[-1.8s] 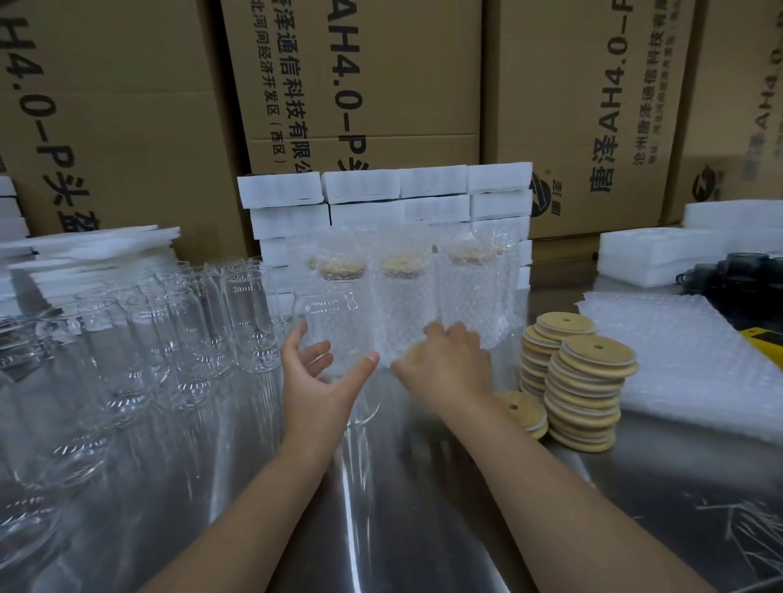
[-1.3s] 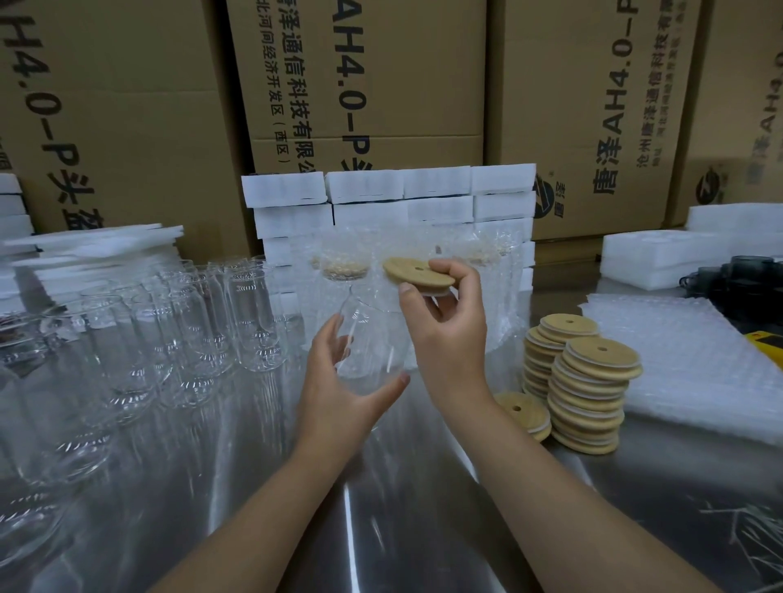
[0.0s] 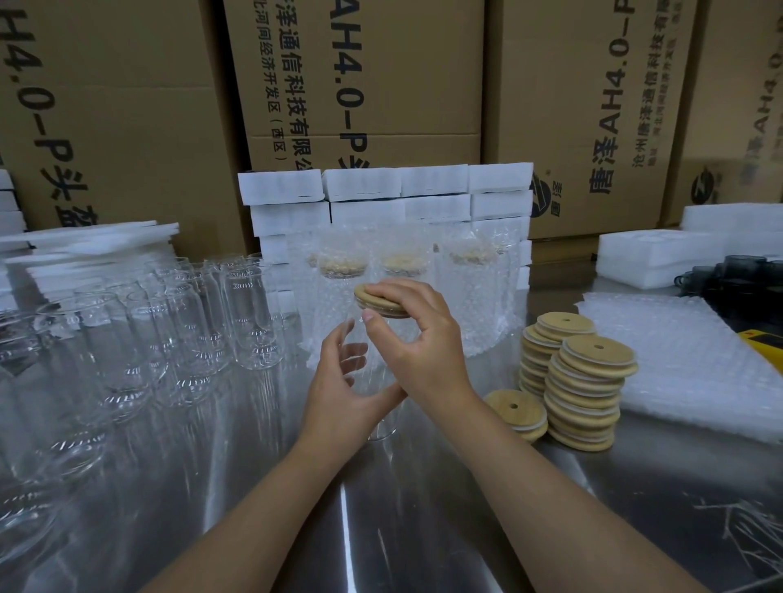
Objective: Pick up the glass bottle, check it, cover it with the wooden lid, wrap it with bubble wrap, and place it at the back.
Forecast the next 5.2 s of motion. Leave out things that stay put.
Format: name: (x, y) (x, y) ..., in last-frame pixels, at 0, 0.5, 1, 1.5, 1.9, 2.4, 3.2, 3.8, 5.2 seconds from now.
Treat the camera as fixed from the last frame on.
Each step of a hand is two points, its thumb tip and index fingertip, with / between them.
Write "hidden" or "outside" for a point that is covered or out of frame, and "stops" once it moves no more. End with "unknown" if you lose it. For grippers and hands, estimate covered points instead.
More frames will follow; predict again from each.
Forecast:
clear glass bottle: (376, 367) (374, 362) (370, 360) (360, 354) (308, 338) (319, 333) (344, 337) (387, 355) (411, 332)
round wooden lid: (382, 300) (375, 297) (375, 297) (363, 288) (295, 278) (305, 273) (324, 273) (393, 296) (455, 275)
bubble wrap bag: (679, 355) (679, 355) (645, 337) (461, 311) (396, 405) (405, 386) (421, 377) (415, 407) (414, 388)
left hand: (416, 386)/(357, 316) (404, 378)/(345, 319) (403, 374)/(338, 315) (392, 363)/(323, 311) (348, 332)/(274, 311) (359, 331)/(288, 307) (383, 335)/(320, 310) (415, 378)/(354, 315) (349, 355)/(356, 342)
right hand: (367, 310)/(360, 286) (512, 233)/(498, 240) (610, 303)/(628, 303) (432, 279)/(447, 294) (380, 381)/(388, 398) (363, 445)/(375, 423) (385, 379)/(387, 387) (366, 352)/(386, 316) (406, 305)/(434, 297)

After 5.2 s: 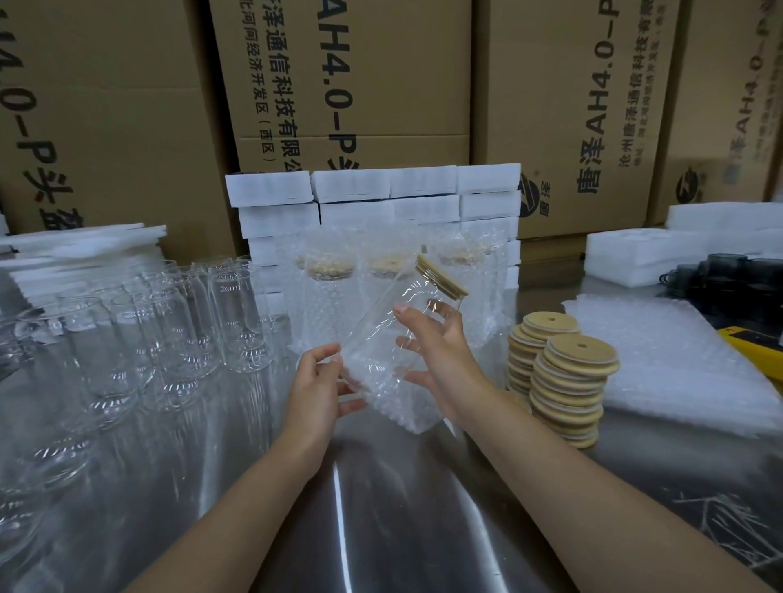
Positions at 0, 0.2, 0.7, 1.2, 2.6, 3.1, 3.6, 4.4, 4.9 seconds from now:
clear glass bottle: (398, 333) (402, 328) (401, 334) (400, 339) (406, 332) (390, 337) (352, 353) (373, 353) (391, 347)
round wooden lid: (440, 276) (442, 270) (425, 275) (426, 271) (445, 266) (426, 277) (326, 285) (363, 281) (402, 275)
bubble wrap bag: (398, 389) (399, 386) (404, 390) (396, 397) (398, 387) (394, 398) (393, 401) (383, 383) (391, 359)
left hand: (336, 357)/(344, 343) (334, 363)/(341, 342) (357, 375)/(351, 341) (338, 359)/(332, 329) (425, 424)/(363, 327) (404, 386)/(340, 312) (372, 353)/(316, 310) (361, 350)/(314, 303) (424, 403)/(353, 316)
right hand: (392, 306)/(421, 298) (396, 301)/(429, 287) (381, 315)/(421, 288) (388, 307)/(423, 288) (406, 297)/(429, 291) (376, 312)/(413, 299) (384, 310)/(364, 297) (347, 360)/(402, 278) (377, 319)/(429, 255)

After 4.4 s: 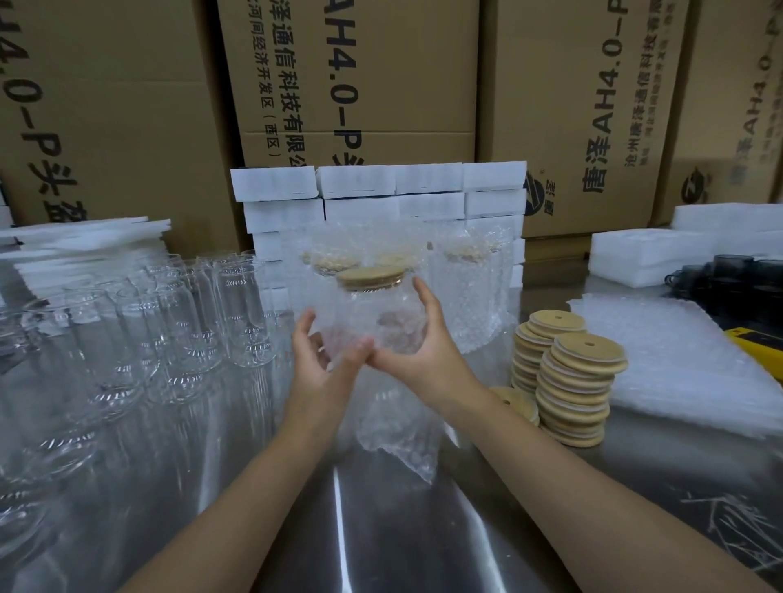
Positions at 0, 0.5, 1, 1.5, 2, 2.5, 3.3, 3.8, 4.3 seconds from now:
clear glass bottle: (380, 348) (398, 343) (363, 333) (411, 339) (441, 331) (449, 324) stops
round wooden lid: (371, 276) (410, 271) (356, 285) (410, 280) (445, 275) (452, 273) (446, 270) stops
bubble wrap bag: (389, 379) (398, 355) (366, 320) (411, 331) (436, 329) (445, 322) (449, 312) stops
clear glass bottle: (245, 312) (245, 312) (245, 312) (245, 312) (245, 312) (245, 312) (245, 312) (244, 313) (295, 289)
left hand: (369, 345)/(320, 298) (430, 399)/(359, 311) (403, 374)/(340, 305) (418, 397)/(369, 313) (406, 390)/(370, 323) (406, 393)/(380, 333) (408, 397)/(401, 358) unknown
right hand: (354, 355)/(409, 274) (385, 314)/(437, 251) (344, 370)/(403, 271) (395, 336)/(430, 263) (420, 320)/(450, 273) (422, 325)/(451, 277) (322, 290)/(306, 247) (234, 308)/(239, 260) (310, 295)/(317, 285)

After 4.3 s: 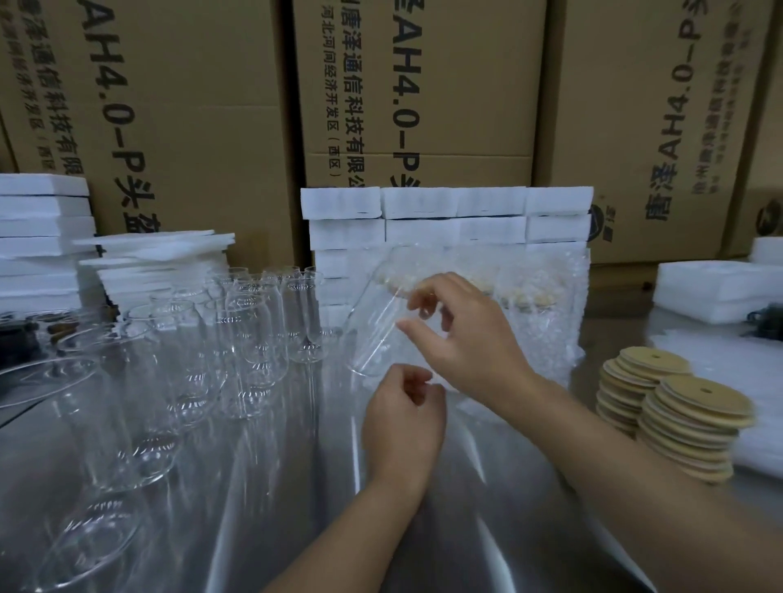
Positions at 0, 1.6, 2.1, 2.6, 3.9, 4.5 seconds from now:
clear glass bottle: (385, 312) (433, 378) (432, 389) (442, 383) (431, 369) (393, 367)
left hand: (432, 381)/(429, 381) (466, 439)/(428, 361) (444, 414)/(400, 348) (449, 428)/(400, 368) (459, 406)/(416, 342) (389, 343)/(418, 371)
right hand: (402, 320)/(411, 310) (424, 414)/(443, 335) (414, 429)/(430, 338) (411, 414)/(448, 343) (428, 387)/(437, 320) (424, 398)/(420, 351)

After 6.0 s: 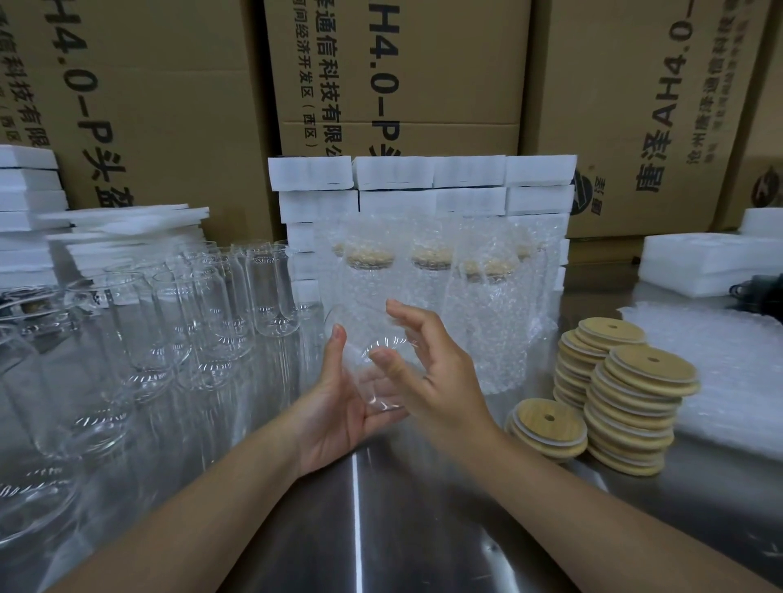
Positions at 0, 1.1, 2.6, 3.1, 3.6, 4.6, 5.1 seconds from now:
clear glass bottle: (371, 357) (380, 353) (411, 351) (383, 354) (361, 353) (415, 351) (413, 357)
round wooden lid: (548, 421) (548, 421) (548, 421) (548, 421) (549, 422) (436, 289) (434, 308)
left hand: (348, 320)/(424, 362) (378, 350)/(399, 328) (383, 334)/(396, 320) (411, 375)/(385, 330) (406, 368)/(340, 312) (447, 421)/(398, 318) (447, 422)/(404, 317)
right hand: (367, 349)/(381, 304) (389, 332)/(412, 278) (404, 313)/(431, 288) (399, 303)/(400, 306) (539, 466)/(502, 393) (423, 292)/(453, 295) (414, 305)/(409, 273)

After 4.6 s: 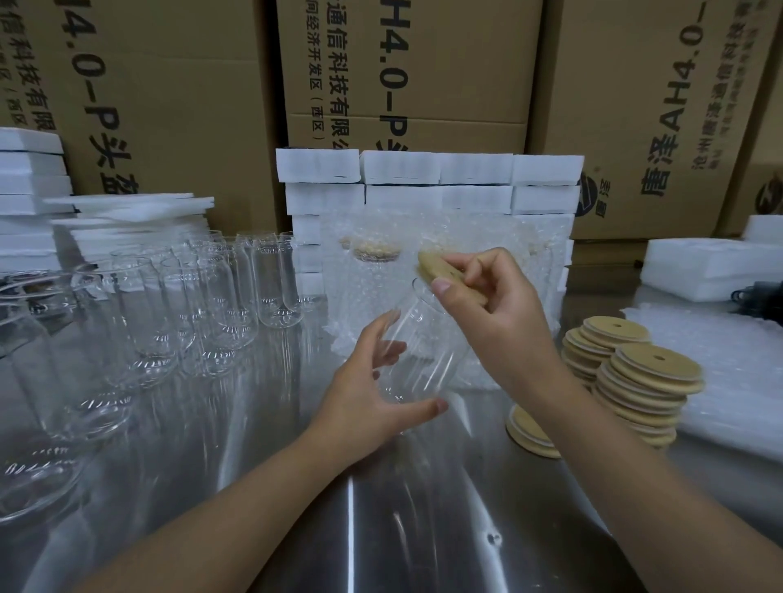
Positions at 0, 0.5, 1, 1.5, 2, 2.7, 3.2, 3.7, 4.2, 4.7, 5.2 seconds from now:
clear glass bottle: (422, 342) (420, 349) (419, 351) (414, 351) (417, 356) (407, 353) (351, 320) (342, 308) (390, 329) (386, 332) (410, 350)
round wooden lid: (450, 278) (448, 296) (449, 300) (443, 299) (440, 291) (425, 285) (344, 251) (323, 233) (375, 244) (382, 256) (423, 281)
bubble wrap bag: (724, 361) (724, 361) (724, 361) (724, 361) (724, 361) (648, 221) (445, 416) (437, 403) (441, 407) (446, 403) (432, 409)
left hand: (452, 412)/(406, 309) (453, 413)/(412, 308) (447, 410)/(407, 306) (443, 406)/(405, 310) (448, 406)/(402, 307) (441, 395)/(390, 306) (402, 341)/(323, 281) (398, 327)/(315, 269) (432, 357)/(382, 295) (429, 363)/(364, 293) (441, 388)/(379, 299)
right hand: (434, 282)/(463, 287) (424, 296)/(420, 264) (419, 303)/(418, 271) (411, 297)/(412, 263) (681, 286)/(684, 275) (631, 199)/(625, 220) (393, 384)/(405, 402) (390, 418)/(415, 398) (426, 383)/(436, 382) (425, 362)/(432, 352) (379, 375)/(417, 307)

